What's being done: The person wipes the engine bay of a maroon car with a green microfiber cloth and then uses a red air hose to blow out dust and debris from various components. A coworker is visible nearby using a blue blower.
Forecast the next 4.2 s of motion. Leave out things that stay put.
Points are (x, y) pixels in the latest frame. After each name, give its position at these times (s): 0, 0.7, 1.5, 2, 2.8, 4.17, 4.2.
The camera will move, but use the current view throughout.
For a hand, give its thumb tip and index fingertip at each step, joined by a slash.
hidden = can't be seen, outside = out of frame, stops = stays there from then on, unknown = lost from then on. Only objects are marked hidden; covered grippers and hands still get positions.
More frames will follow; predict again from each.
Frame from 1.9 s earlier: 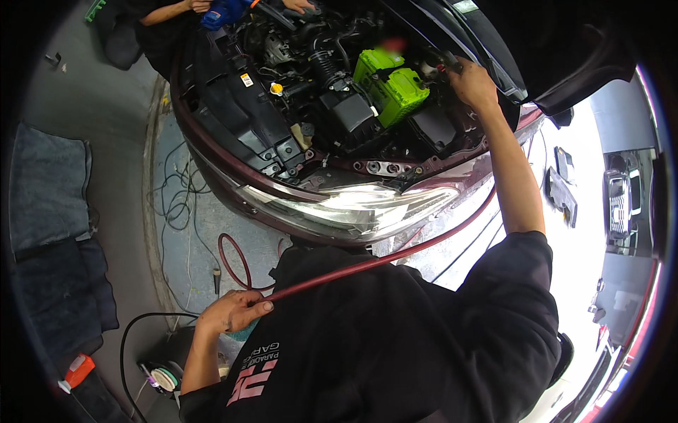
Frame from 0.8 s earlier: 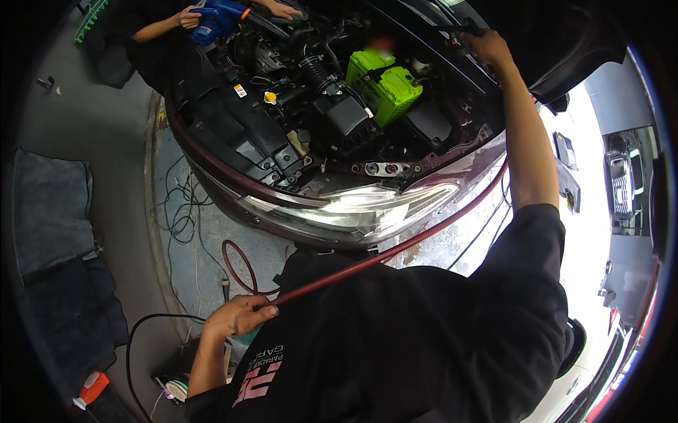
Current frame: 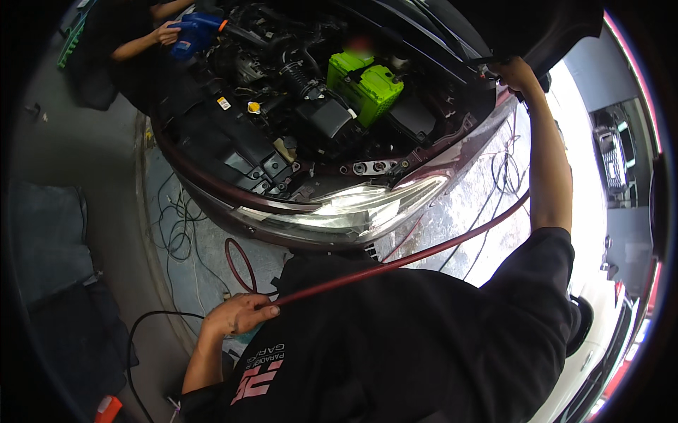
black air gun with pressure gauge: (488, 65) outside (436, 12) (485, 53) (507, 88) outside outside
red air hose: (397, 263) (407, 206) (424, 220) (421, 253) (413, 273) (386, 163) (380, 155)
teal-green microfiber cloth: (238, 338) (306, 355) (297, 341) (269, 341) (250, 332) (335, 347) (333, 345)
left hand: (279, 310)/(267, 314) (319, 320)/(314, 331) (318, 310)/(307, 320) (299, 312)/(286, 320) (285, 307)/(272, 313) (329, 316)/(329, 329) (326, 314)/(326, 327)
right hand: (488, 66)/(494, 68) outside/(414, 7) (440, 15)/(451, 18) (484, 54)/(490, 55) (508, 96)/(515, 101) outside outside

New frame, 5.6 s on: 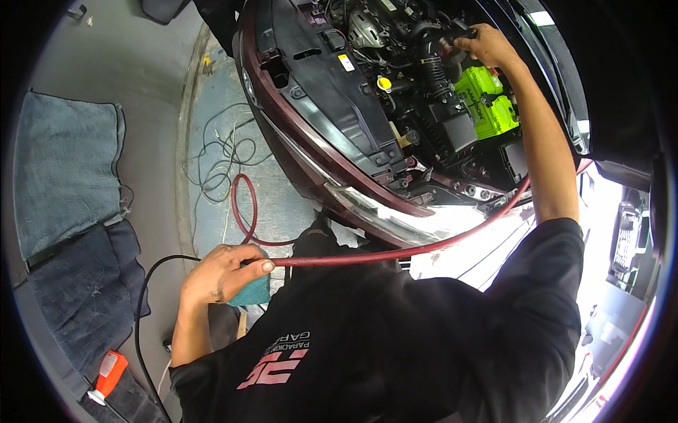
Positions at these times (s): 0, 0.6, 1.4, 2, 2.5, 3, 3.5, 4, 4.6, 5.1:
black air gun with pressure gauge: (460, 35) (459, 74) (390, 34) (423, 52) (408, 55) (414, 60) (412, 63) (422, 60) (426, 61) (436, 76)
red air hose: (403, 253) (394, 293) (317, 204) (322, 210) (316, 216) (322, 220) (317, 218) (312, 220) (313, 224) (308, 241)
teal-green microfiber cloth: (251, 291) (264, 289) (197, 201) (198, 191) (193, 193) (199, 183) stops
left hand: (275, 267)/(262, 272) (287, 274)/(272, 270) (209, 188)/(203, 195) (214, 182)/(207, 190) (203, 188)/(202, 198) (212, 178)/(210, 188) (216, 182)/(214, 188) stops
right hand: (458, 41)/(469, 42) (456, 90)/(465, 83) (393, 37)/(414, 44) (420, 53)/(439, 43) (404, 58)/(418, 51) (410, 62)/(425, 56) (408, 68)/(420, 63) (419, 64)/(431, 60) (422, 66)/(432, 61) (433, 79)/(449, 76)

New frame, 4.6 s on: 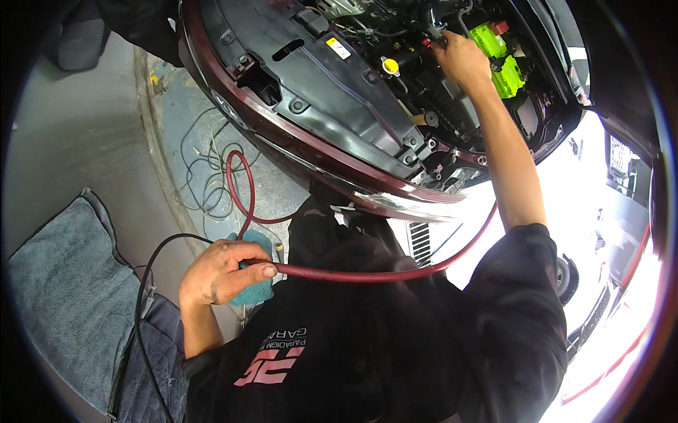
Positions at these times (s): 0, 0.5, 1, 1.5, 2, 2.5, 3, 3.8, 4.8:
black air gun with pressure gauge: (436, 37) (451, 53) (456, 56) (463, 62) (477, 84) (260, 265) (256, 303) (260, 293) (261, 287)
red air hose: (392, 276) (393, 294) (402, 291) (406, 294) (409, 308) (422, 308) (413, 270) (406, 255) (407, 255)
teal-green microfiber cloth: (252, 275) (251, 278) (257, 274) (259, 275) (260, 278) (258, 287) (258, 263) (260, 256) (263, 255)
left hand: (278, 273)/(267, 268) (275, 276)/(267, 271) (284, 272)/(272, 266) (287, 273)/(275, 269) (286, 275)/(278, 269) (195, 236)/(244, 212) (199, 289)/(221, 254) (207, 281)/(226, 252) (208, 277)/(227, 250)
right hand: (436, 45)/(442, 35) (451, 61)/(462, 51) (455, 63)/(467, 56) (463, 70)/(477, 62) (475, 94)/(485, 83) (330, 305)/(283, 271) (404, 49)/(400, 45) (397, 43)/(406, 39) (401, 47)/(403, 39)

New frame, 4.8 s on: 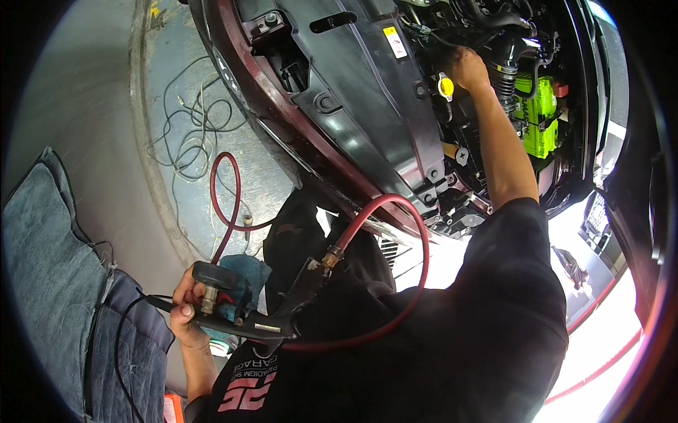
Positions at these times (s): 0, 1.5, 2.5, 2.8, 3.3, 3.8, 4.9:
black air gun with pressure gauge: (243, 316) (251, 312) (310, 349) (341, 357) (533, 270) (525, 222) (521, 232)
red air hose: (406, 312) (405, 310) (404, 369) (409, 375) (422, 388) (408, 383) (396, 382)
teal-green microfiber cloth: (246, 277) (253, 276) (270, 341) (302, 362) (353, 374) (337, 375) (320, 359)
left hand: (184, 306)/(202, 259) (198, 300)/(215, 253) (251, 333)/(266, 273) (294, 360)/(299, 293) (364, 374)/(362, 340) (339, 389)/(336, 359) (328, 373)/(321, 339)
right hand: (453, 60)/(458, 52) (452, 60)/(458, 54) (383, 352)/(340, 353) (389, 357)/(375, 355) (526, 283)/(535, 265) (520, 233)/(533, 220) (516, 241)/(526, 234)

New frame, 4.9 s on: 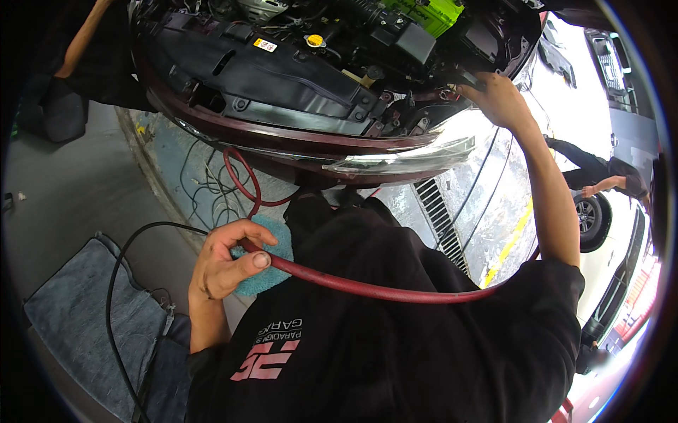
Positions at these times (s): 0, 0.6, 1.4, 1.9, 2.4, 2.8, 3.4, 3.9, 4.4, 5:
black air gun with pressure gauge: (463, 79) (437, 76) (505, 54) (495, 21) (447, 10) (445, 4) (467, 27) (453, 4) (459, 2) outside
red air hose: (408, 296) (407, 291) (453, 260) (521, 208) (509, 187) (509, 185) (511, 206) (511, 203) (496, 191) (528, 187)
teal-green microfiber cloth: (266, 257) (267, 258) (316, 251) (399, 247) (413, 249) (416, 241) (414, 237) (404, 254) (403, 260) (420, 229)
left hand: (267, 262)/(270, 243) (269, 265)/(270, 248) (315, 256)/(307, 246) (406, 252)/(381, 251) (419, 250)/(390, 254) (424, 242)/(394, 248) (422, 236)/(389, 239) (406, 258)/(383, 257) (404, 263)/(377, 265) (427, 225)/(396, 227)
right hand: (460, 88)/(476, 80) (435, 82)/(451, 76) (503, 58)/(515, 57) (494, 29)/(502, 30) (472, 19)/(452, 8) (451, 0)/(462, 10) (471, 32)/(473, 26) (462, 10)/(464, 5) outside (480, 9)/(483, 8)

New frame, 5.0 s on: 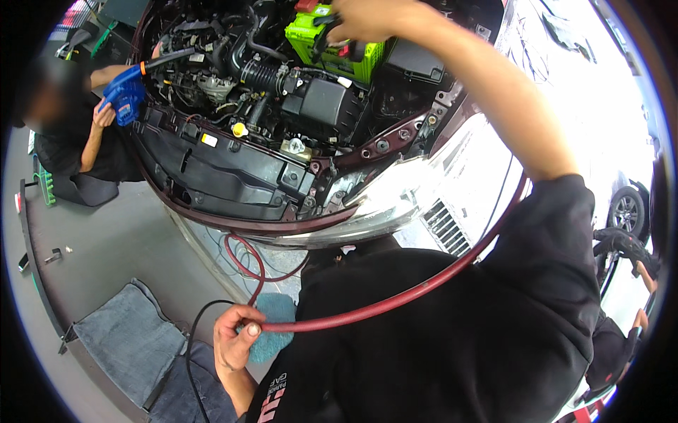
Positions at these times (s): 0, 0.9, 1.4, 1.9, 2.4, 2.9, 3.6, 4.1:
black air gun with pressure gauge: (333, 29) (434, 38) (467, 68) (480, 134) (439, 192) (387, 196) (360, 171) (336, 159)
red air hose: (411, 295) (406, 329) (407, 267) (388, 257) (376, 260) (363, 239) (359, 225) (352, 219)
teal-green microfiber cloth: (272, 325) (280, 324) (292, 282) (296, 252) (304, 242) (309, 240) stops
left hand: (258, 328)/(261, 319) (272, 331)/(271, 317) (293, 260)/(283, 245) (307, 232)/(293, 215) (318, 218)/(309, 203) (317, 212)/(312, 201) (324, 208)/(319, 199) (327, 210)/(322, 200)
right hand: (351, 32)/(368, 23) (449, 32)/(468, 30) (468, 79)/(484, 62) (481, 150)/(510, 127) (439, 207)/(472, 195) (385, 214)/(418, 199) (354, 187)/(387, 160) (331, 178)/(362, 148)

